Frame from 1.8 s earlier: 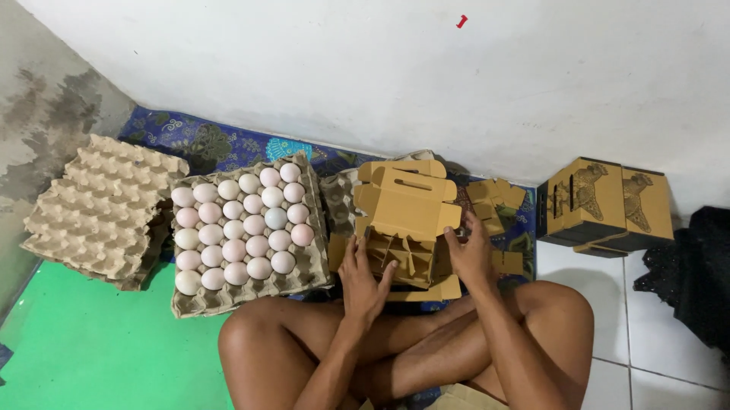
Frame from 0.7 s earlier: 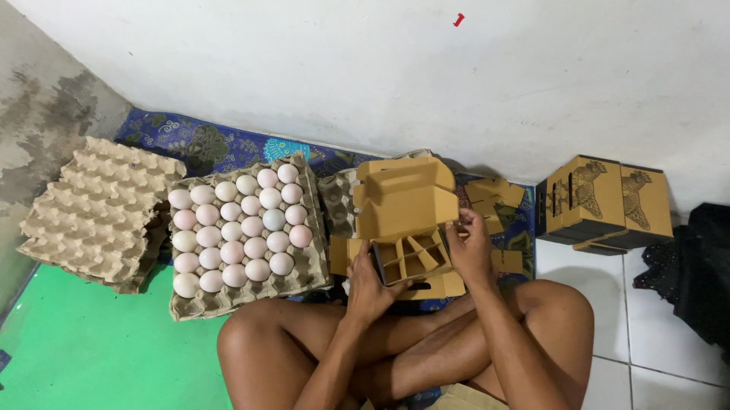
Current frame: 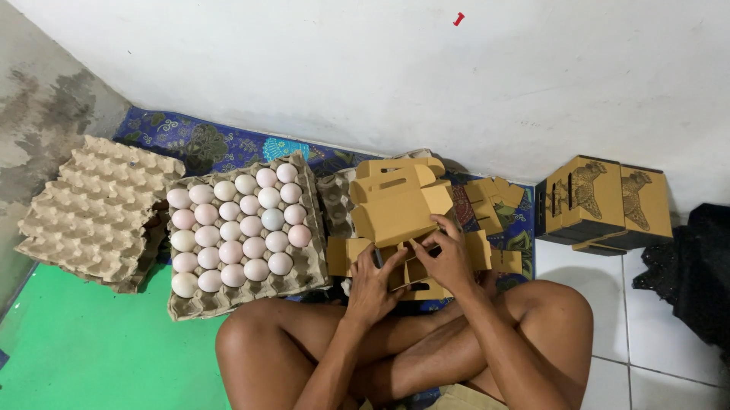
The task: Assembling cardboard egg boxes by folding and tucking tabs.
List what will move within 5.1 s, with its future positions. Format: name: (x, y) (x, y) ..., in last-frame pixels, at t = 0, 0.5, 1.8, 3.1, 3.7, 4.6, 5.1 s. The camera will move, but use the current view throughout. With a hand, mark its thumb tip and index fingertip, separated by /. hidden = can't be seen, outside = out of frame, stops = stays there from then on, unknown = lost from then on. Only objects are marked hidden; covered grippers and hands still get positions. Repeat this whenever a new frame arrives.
left hand: (408, 291)/(406, 247) (407, 288)/(399, 247) (412, 293)/(403, 248) (417, 266)/(375, 239) (406, 273)/(370, 236) (408, 277)/(372, 230) (408, 275)/(378, 229)
right hand: (415, 244)/(425, 248) (417, 243)/(425, 248) (456, 221)/(462, 209) (436, 238)/(448, 217) (444, 230)/(459, 216) stops

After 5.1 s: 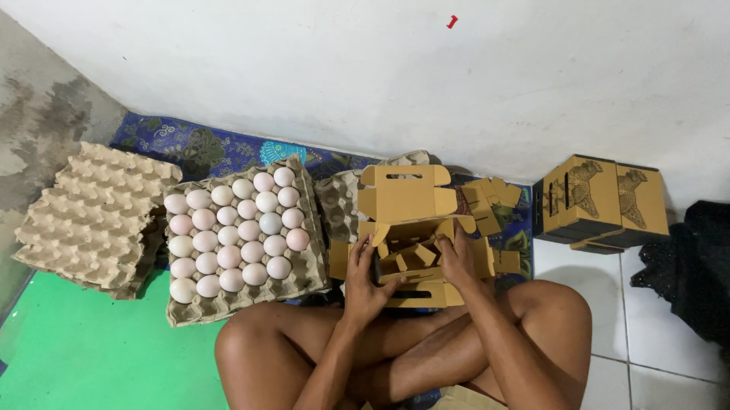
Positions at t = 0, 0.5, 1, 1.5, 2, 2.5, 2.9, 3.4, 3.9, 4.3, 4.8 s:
brown cardboard egg box with hen print: (411, 251) (408, 251) (408, 255) (404, 254) (402, 254) (394, 245) (392, 243) (393, 242) (394, 245) (393, 253) (394, 256)
left hand: (405, 277)/(374, 232) (407, 279)/(366, 236) (405, 276)/(368, 240) (397, 266)/(368, 239) (407, 275)/(368, 234) (386, 255)/(348, 237) (378, 255)/(348, 233) (375, 255)/(345, 229) (377, 256)/(350, 237) (378, 259)/(353, 249) (376, 258)/(341, 237)
right hand: (438, 235)/(453, 217) (437, 236)/(451, 216) (436, 233)/(433, 215) (434, 237)/(431, 226) (438, 231)/(431, 228) (420, 252)/(426, 225) (421, 248)/(428, 220) (417, 247)/(431, 215) (415, 249)/(428, 220) (414, 258)/(434, 238) (414, 255)/(436, 239)

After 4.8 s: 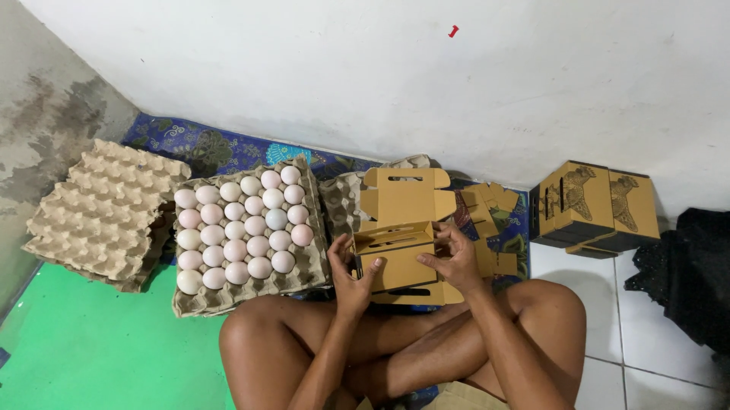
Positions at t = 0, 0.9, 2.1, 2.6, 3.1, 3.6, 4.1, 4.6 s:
left hand: (378, 258)/(344, 237) (382, 259)/(359, 241) (380, 256)/(359, 244) (380, 256)/(360, 245) stops
right hand: (415, 257)/(436, 242) (414, 254)/(436, 242) (413, 255)/(422, 229) (414, 253)/(421, 234) stops

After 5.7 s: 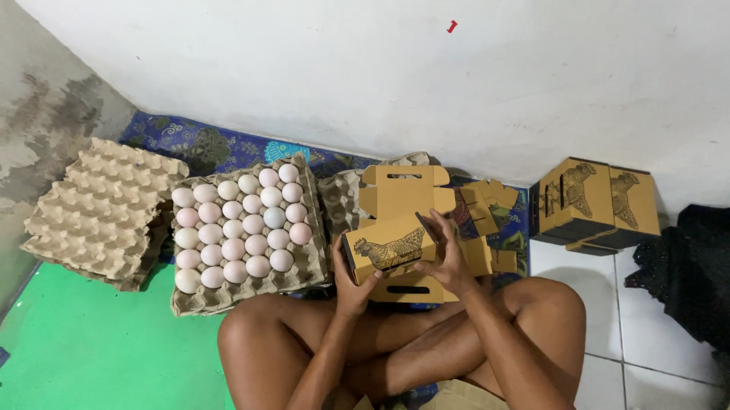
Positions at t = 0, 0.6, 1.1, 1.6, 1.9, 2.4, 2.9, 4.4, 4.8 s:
brown cardboard egg box with hen print: (390, 248) (396, 248) (399, 247) (399, 247) (399, 246) (396, 237) (404, 246) (407, 257) (395, 252)
left hand: (380, 272)/(342, 233) (387, 265)/(355, 230) (377, 254)/(357, 226) (374, 254)/(363, 237) (370, 254)/(357, 233) (363, 248)/(354, 226) (382, 252)/(356, 233) (390, 268)/(376, 259) (384, 265)/(357, 245)
right hand: (408, 263)/(430, 208) (411, 265)/(423, 218) (413, 259)/(424, 218) (423, 252)/(422, 224) (422, 254)/(423, 227) (412, 259)/(423, 214) (416, 256)/(436, 212) (451, 240)/(451, 228) (431, 245)/(447, 229)

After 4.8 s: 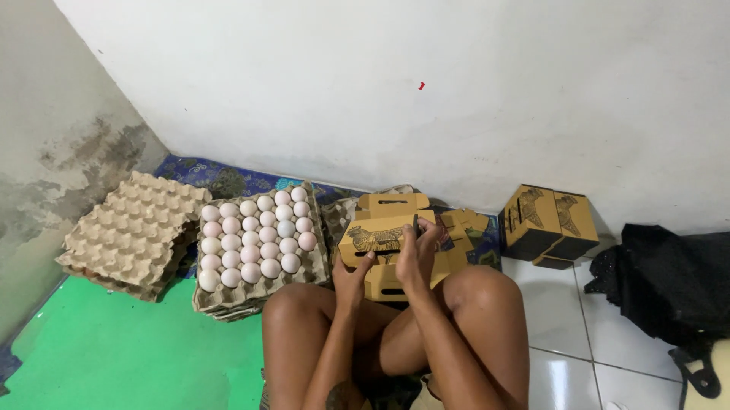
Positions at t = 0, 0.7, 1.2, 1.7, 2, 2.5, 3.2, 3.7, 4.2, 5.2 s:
brown cardboard egg box with hen print: (381, 240) (387, 243) (382, 243) (383, 244) (369, 247) (378, 253) (376, 257) (365, 248) stops
left hand: (372, 253)/(352, 243) (372, 254)/(347, 228) (372, 251)/(347, 233) (353, 255)/(354, 255) (356, 252)/(338, 248) (373, 249)/(347, 239) (370, 254)/(356, 250) (356, 250)/(341, 245) (353, 249)/(345, 246) (339, 246)/(333, 234)
right hand: (406, 225)/(419, 220) (410, 242)/(417, 213) (399, 243)/(406, 223) (396, 238)/(403, 218) (383, 245)/(402, 219) (384, 240)/(403, 230) (381, 238)/(393, 221) (378, 237)/(395, 224) (384, 241)/(397, 217) (376, 268)/(394, 219)

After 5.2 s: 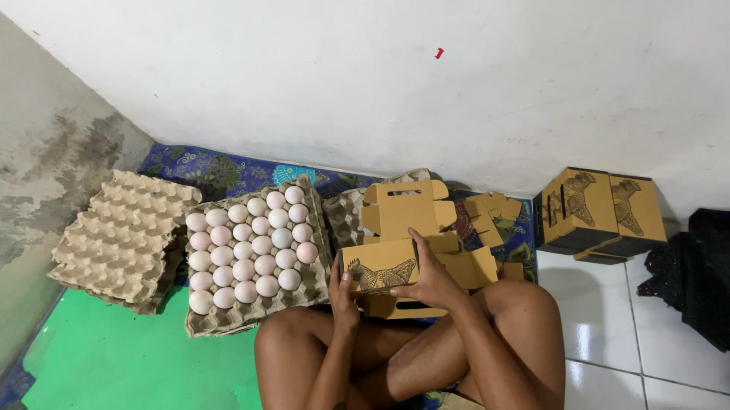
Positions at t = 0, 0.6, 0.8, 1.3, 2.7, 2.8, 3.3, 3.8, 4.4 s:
brown cardboard egg box with hen print: (380, 266) (409, 240) (484, 200) (678, 214) (651, 200) stops
left hand: (345, 271)/(339, 250) (375, 279)/(345, 251) (381, 277)/(358, 252) (384, 279)/(366, 256) (387, 281)/(370, 257) (387, 282)/(371, 258) (387, 281)/(374, 258) (386, 280)/(374, 257) (394, 279)/(380, 259)
right hand: (393, 292)/(410, 227) (410, 270)/(441, 219) (476, 227)/(525, 211) (646, 243)/(717, 249) (645, 235)/(718, 240) (675, 230)/(707, 250) (704, 253)/(656, 240) (666, 258)/(615, 256) (523, 220)/(522, 226)

